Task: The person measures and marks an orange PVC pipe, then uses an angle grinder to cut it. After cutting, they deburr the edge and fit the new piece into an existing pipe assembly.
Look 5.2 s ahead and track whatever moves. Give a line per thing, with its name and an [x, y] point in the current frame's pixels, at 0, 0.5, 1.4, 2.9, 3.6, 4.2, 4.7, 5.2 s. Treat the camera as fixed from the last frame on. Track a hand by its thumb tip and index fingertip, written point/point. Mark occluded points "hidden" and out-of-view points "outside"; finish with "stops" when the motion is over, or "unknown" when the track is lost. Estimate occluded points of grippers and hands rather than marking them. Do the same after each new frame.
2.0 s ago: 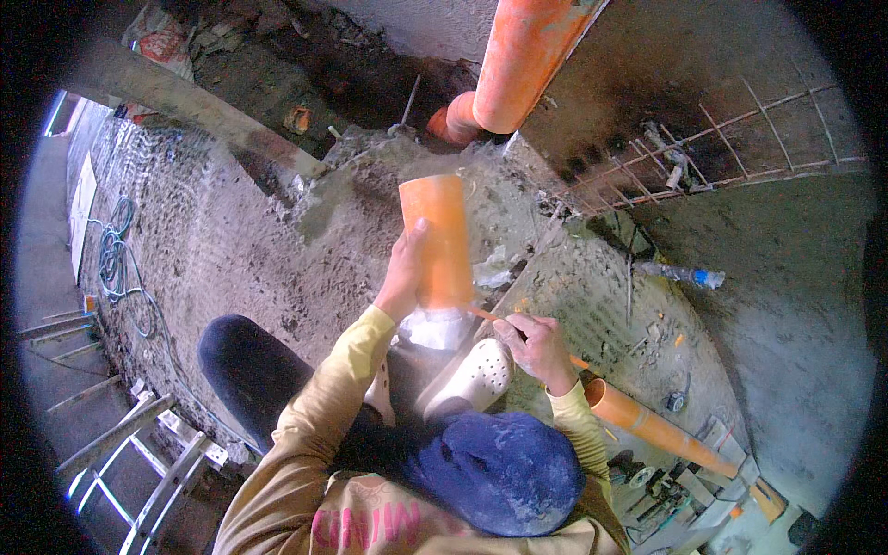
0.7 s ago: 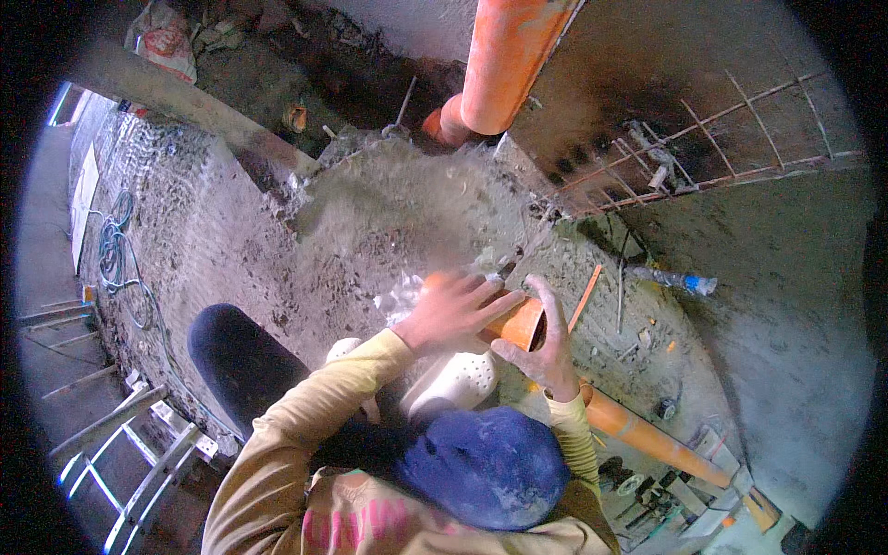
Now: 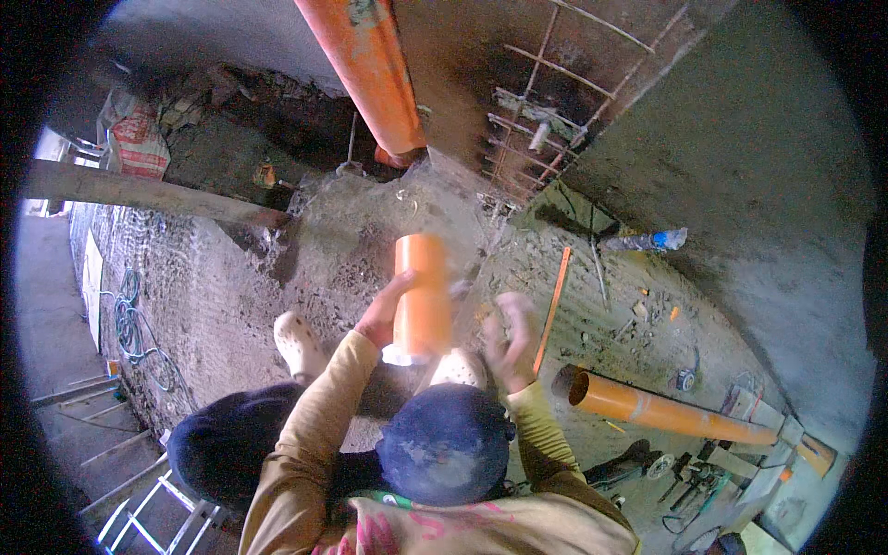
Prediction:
short orange PVC pipe piece: [422, 294] [465, 289] [437, 290] [464, 291] [414, 255] [447, 316] [486, 311] [438, 273]
orange PVC bent fitting assembly: [395, 155] [395, 155] [395, 155] [395, 155] [395, 155] [436, 136] [411, 139] [367, 175]
thin orange hacksaw blade: [552, 311] [552, 314] [500, 377] hidden [380, 221] stops
left hand: [410, 268]/[432, 276] [468, 274]/[472, 282] [438, 294]/[457, 293] [446, 325]/[461, 289] [408, 259]/[446, 252] [408, 119]/[430, 132] [392, 121]/[389, 134] [352, 155]/[370, 157]
right hand: [481, 324]/[500, 301] [553, 314]/[559, 315] [493, 349]/[498, 324] [553, 334]/[556, 326] [388, 300]/[439, 261] [435, 345]/[467, 323] [471, 346]/[502, 313] [441, 330]/[465, 267]

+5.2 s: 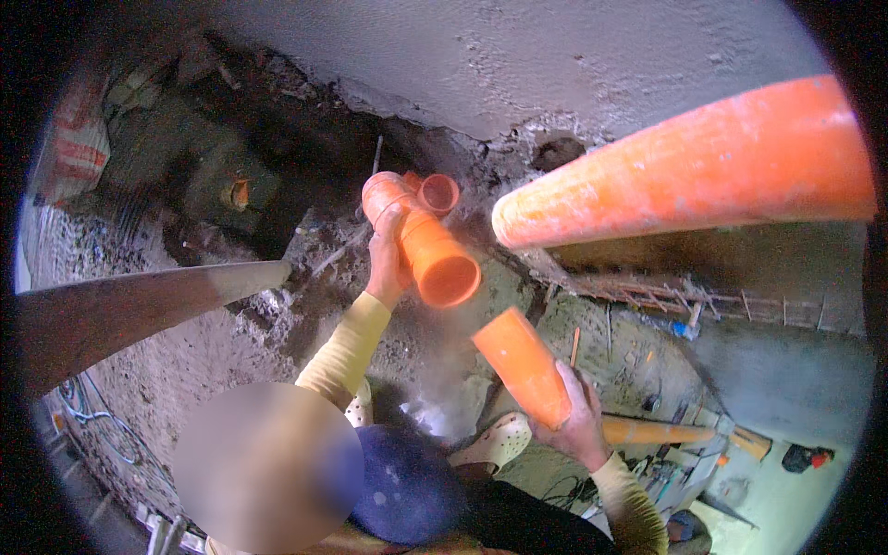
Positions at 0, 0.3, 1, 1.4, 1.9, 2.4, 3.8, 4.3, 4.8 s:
short orange PVC pipe piece: [524, 366] [522, 350] [507, 355] [495, 343] [497, 327] [489, 308] [455, 201] [437, 192] [433, 230]
orange PVC bent fitting assembly: [418, 239] [425, 247] [403, 239] [401, 232] [404, 220] [390, 211] [376, 192] [342, 176] [327, 187]
long stained orange PVC pipe: [687, 169] [687, 169] [687, 169] [687, 169] [687, 169] [687, 169] [724, 113] [710, 114] [726, 195]
left hand: [398, 210]/[410, 209] [416, 228]/[414, 219] [417, 248]/[413, 231] [425, 238]/[411, 224] [426, 239]/[429, 223] [424, 239]/[423, 226] [398, 195]/[409, 188] [387, 186]/[382, 181] [358, 198]/[359, 189]
right hand: [532, 418]/[559, 366] [535, 408]/[562, 354] [520, 411]/[545, 359] [501, 388]/[539, 342] [496, 369]/[539, 324] [478, 341]/[532, 303] [486, 202]/[528, 201] [489, 192]/[521, 191] [489, 254]/[527, 245]

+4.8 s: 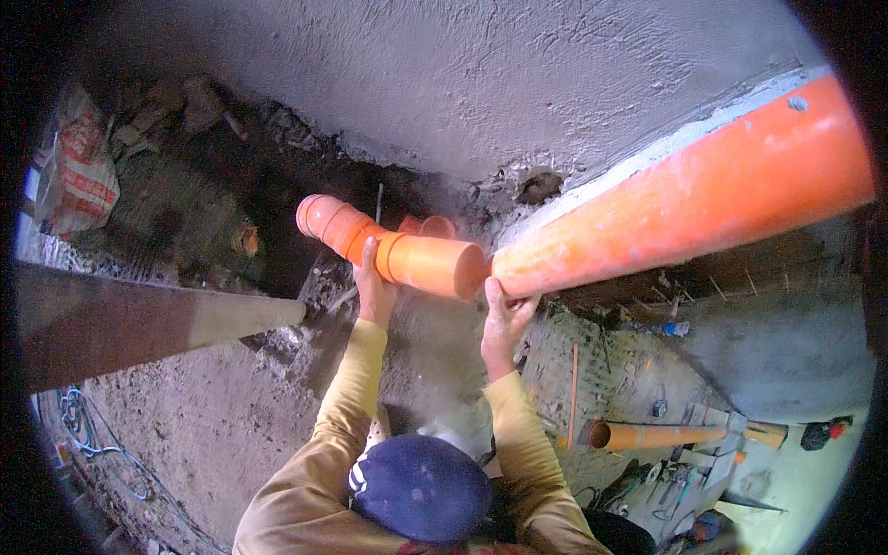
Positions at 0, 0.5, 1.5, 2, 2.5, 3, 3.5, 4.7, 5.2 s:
short orange PVC pipe piece: [438, 266] [470, 299] [573, 364] [536, 340] [477, 290] [467, 255] [474, 247] [462, 247] [468, 253]
orange PVC bent fitting assembly: [346, 230] [394, 252] [481, 318] [463, 282] [446, 234] [414, 244] [422, 232] [413, 242] [421, 254]
small orange PVC elbow: [430, 228] [430, 228] [422, 228] [441, 380] [457, 434] stops
long stained orange PVC pipe: [683, 201] [662, 164] [662, 164] [662, 164] [662, 164] [673, 173] [671, 169] [643, 146] [634, 157]
left hand: [371, 241]/[369, 233] [420, 263]/[433, 259] [420, 229]/[408, 227] [408, 393]/[419, 383] [425, 286]/[436, 294] [445, 231]/[467, 236] [469, 229]/[485, 228] [468, 284]/[453, 228] [493, 285]/[479, 255]
right hand: [492, 282]/[523, 272] [463, 313]/[522, 287] [583, 365]/[617, 348] [538, 344]/[578, 336] [455, 299]/[511, 289] [465, 270]/[528, 265] [503, 266]/[548, 257] [465, 251]/[485, 234] [473, 243]/[495, 232]

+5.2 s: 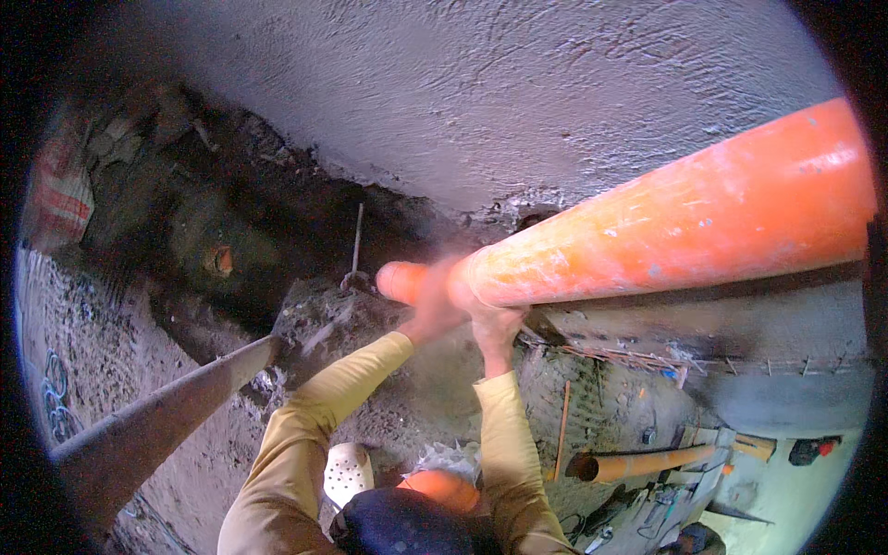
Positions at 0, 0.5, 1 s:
left hand: [482, 321]/[468, 286] [483, 306]/[478, 273] [491, 298]/[484, 256]
right hand: [462, 286]/[487, 270] [467, 286]/[505, 258] [477, 271]/[511, 260]

